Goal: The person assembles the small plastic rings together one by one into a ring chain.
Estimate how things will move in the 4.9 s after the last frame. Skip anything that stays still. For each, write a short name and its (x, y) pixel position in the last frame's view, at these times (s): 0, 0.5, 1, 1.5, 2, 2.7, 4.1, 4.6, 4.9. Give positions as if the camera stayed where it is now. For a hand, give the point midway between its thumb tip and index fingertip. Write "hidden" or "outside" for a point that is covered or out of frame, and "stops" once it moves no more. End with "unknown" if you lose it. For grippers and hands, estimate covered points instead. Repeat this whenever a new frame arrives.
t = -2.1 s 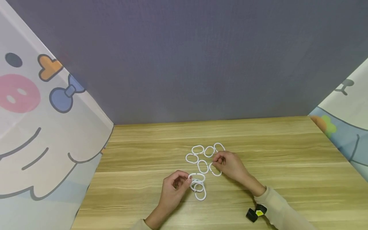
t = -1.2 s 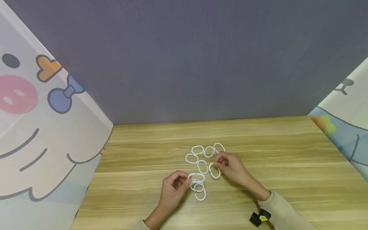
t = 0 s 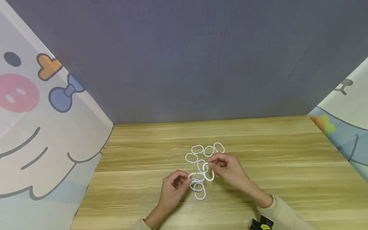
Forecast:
white oval plastic ring: (209, 172) (204, 175) (203, 176) (206, 171) (208, 169) (206, 168) (197, 177) stops
right hand: (208, 168) (205, 171) (204, 173) (207, 166) (211, 167) (211, 170) (205, 182) (209, 172) (207, 167)

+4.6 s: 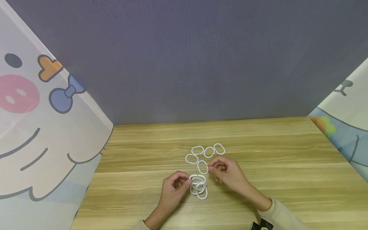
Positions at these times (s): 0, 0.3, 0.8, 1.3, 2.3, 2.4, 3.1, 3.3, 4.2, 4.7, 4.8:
white oval plastic ring: (203, 167) (203, 167) (203, 167) (203, 167) (208, 167) (208, 168) (212, 168) (211, 167) (212, 166) (209, 168) (208, 168)
right hand: (209, 172) (207, 168) (203, 169) (201, 170) (204, 171) (204, 171) (208, 164) (209, 163) (212, 170) stops

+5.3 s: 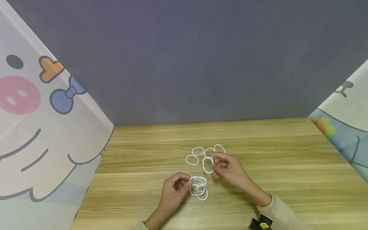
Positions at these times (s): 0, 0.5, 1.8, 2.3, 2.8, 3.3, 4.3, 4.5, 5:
white oval plastic ring: (208, 165) (208, 166) (205, 172) (209, 174) (209, 171) (206, 172) (199, 178) (198, 179) (196, 180)
right hand: (210, 164) (209, 165) (206, 171) (211, 172) (211, 170) (211, 173) (203, 183) (202, 184) (203, 179)

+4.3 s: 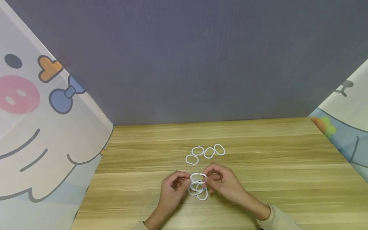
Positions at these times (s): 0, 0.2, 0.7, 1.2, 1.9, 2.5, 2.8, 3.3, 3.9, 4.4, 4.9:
white oval plastic ring: (192, 160) (192, 160) (192, 160) (192, 160) (192, 160) (192, 160) (193, 160) (195, 163) (196, 165) (201, 162) (205, 163)
right hand: (203, 182) (202, 184) (203, 179) (203, 171) (197, 167) (194, 167) (194, 169) (197, 173) (198, 173) (203, 169) (211, 169)

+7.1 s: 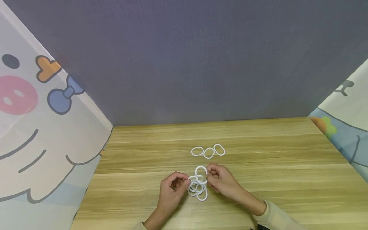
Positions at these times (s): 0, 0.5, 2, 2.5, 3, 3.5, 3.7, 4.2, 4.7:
white oval plastic ring: (202, 175) (203, 178) (208, 187) (207, 187) (206, 187) (204, 189) (203, 187) (201, 184) (200, 184)
left hand: (188, 185) (188, 183) (188, 181) (187, 182) (196, 193) (197, 196) (196, 194) (193, 190) (193, 190)
right hand: (207, 183) (207, 185) (206, 186) (207, 188) (206, 188) (205, 190) (205, 187) (207, 178) (211, 167)

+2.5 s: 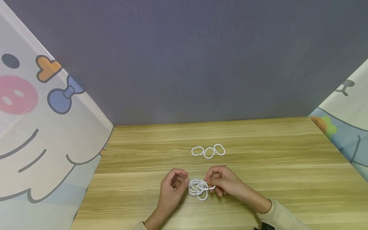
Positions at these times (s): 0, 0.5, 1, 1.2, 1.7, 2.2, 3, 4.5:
left hand: (187, 182) (196, 192) (197, 196) (196, 194) (193, 190) stops
right hand: (207, 187) (206, 187) (205, 190) (205, 187) (207, 178) (211, 167) (218, 152) (220, 149)

